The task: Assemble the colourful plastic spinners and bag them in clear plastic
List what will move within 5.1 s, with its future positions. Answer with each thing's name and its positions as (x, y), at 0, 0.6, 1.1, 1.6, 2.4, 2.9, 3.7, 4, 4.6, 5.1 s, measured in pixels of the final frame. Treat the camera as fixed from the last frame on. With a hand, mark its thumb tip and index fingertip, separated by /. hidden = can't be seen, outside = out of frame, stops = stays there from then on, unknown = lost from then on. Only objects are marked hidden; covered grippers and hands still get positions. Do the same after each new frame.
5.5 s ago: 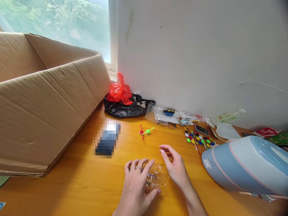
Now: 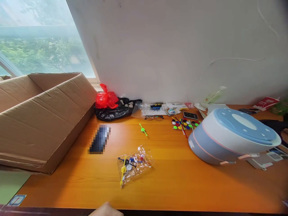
red plastic spinner: (141, 159) hidden hidden hidden hidden hidden (144, 133) (147, 139) (146, 140) (151, 137)
green plastic spinner: (143, 130) (143, 130) (143, 130) (143, 130) (156, 127) (130, 141) (140, 136) (141, 142) (142, 142) (145, 138)
clear plastic bag of spinners: (135, 165) (141, 159) (147, 150) (143, 150) (140, 144) (130, 141) (142, 136) (142, 143) (143, 143) (148, 140)

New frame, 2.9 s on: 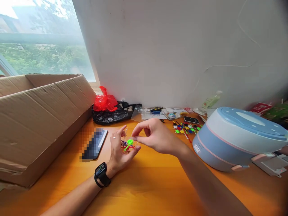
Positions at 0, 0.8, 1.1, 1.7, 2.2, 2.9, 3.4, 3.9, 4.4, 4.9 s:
red plastic spinner: hidden (144, 138) (147, 145) (146, 146) (151, 142) (146, 157) (145, 159) (146, 158) (145, 157) (144, 170)
green plastic spinner: (130, 143) (140, 139) (142, 145) (143, 146) (147, 141) (140, 158) (139, 158) (140, 156) (138, 154) (135, 164)
clear plastic bag of spinners: (129, 147) (142, 141) (142, 149) (144, 149) (149, 145) (146, 162) (144, 161) (145, 160) (143, 158) (142, 164)
left hand: (137, 144)/(127, 127) (135, 137)/(134, 136) (139, 139)/(134, 146) (144, 148)/(139, 149) (146, 150)/(141, 151) (141, 143)/(139, 148) (139, 142)/(138, 143) (135, 145)/(138, 144) (140, 145)/(135, 142) (143, 152)/(141, 151)
right hand: (134, 138)/(132, 141) (143, 128)/(144, 124) (149, 137)/(149, 136) (151, 137)/(150, 141) (156, 133)/(154, 135) (149, 140)/(149, 143) (151, 141)/(149, 140) (154, 143)/(154, 145) (148, 143)/(148, 141) (144, 147)/(145, 152)

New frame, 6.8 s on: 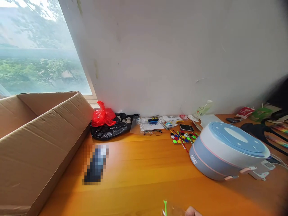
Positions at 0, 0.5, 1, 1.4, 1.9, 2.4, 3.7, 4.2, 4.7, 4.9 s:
clear plastic bag of spinners: hidden (167, 145) (169, 123) (167, 122) (167, 125) stops
empty clear plastic bag: hidden hidden hidden hidden (145, 127) (137, 168) (141, 178) (141, 165) (134, 170) (132, 157)

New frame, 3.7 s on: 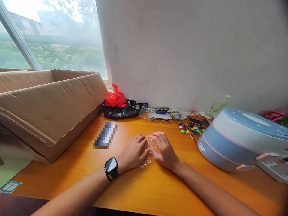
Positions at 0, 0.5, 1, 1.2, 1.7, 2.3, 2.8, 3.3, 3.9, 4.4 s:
empty clear plastic bag: (146, 153) (147, 143) (141, 145) (139, 134) (125, 129) stops
bunch of coloured spinner discs: (183, 128) (183, 128) (183, 128) (183, 128) (178, 130) (171, 132) (153, 144) (154, 136) stops
bunch of coloured spinner arrows: (190, 132) (190, 132) (190, 132) (190, 132) (190, 132) (190, 132) (190, 132) (188, 131) (185, 129) (165, 138)
left hand: (150, 149)/(151, 146) (143, 143)/(145, 134) (144, 145)/(145, 141) (141, 138)/(142, 137) (153, 150)/(155, 153) (146, 141)/(145, 143) (147, 142)/(149, 133) (151, 145)/(152, 136) (149, 144)/(153, 140) (153, 155)/(159, 144)
right hand: (152, 144)/(148, 138) (140, 169)/(142, 166) (149, 146)/(146, 142) (162, 132)/(163, 128) (176, 128)/(178, 123) (168, 133)/(167, 128) (149, 144)/(145, 137) (176, 128)/(180, 124) (173, 132)/(179, 129) (160, 145)/(162, 148)

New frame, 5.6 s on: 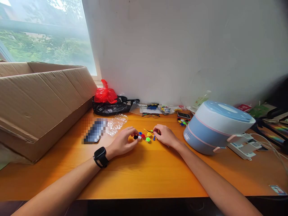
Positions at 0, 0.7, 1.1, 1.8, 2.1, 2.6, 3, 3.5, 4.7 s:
bunch of coloured spinner arrows: (152, 133) (160, 137) stops
black spinner disc: (135, 137) (146, 133) (142, 142) (141, 139) (141, 137) (141, 136) (141, 133) (140, 132) (138, 135)
black spinner arrow: hidden hidden hidden (154, 122) (152, 124) (154, 122) (152, 123) (150, 123) (145, 135)
left hand: (139, 139)/(139, 140) (148, 137)/(150, 137) (143, 145)/(145, 144) (143, 143)/(144, 140) (144, 141)/(144, 138) (144, 139)/(144, 135) (144, 135)/(143, 133) (143, 137)/(143, 130) (144, 138)/(144, 135)
right hand: (155, 133)/(154, 133) (154, 131)/(153, 130) (154, 128)/(153, 130) (158, 123)/(157, 125) (155, 124)/(156, 126) (154, 122)/(155, 124) (153, 124)/(153, 123) (150, 127)/(151, 124) (144, 136)/(144, 136)

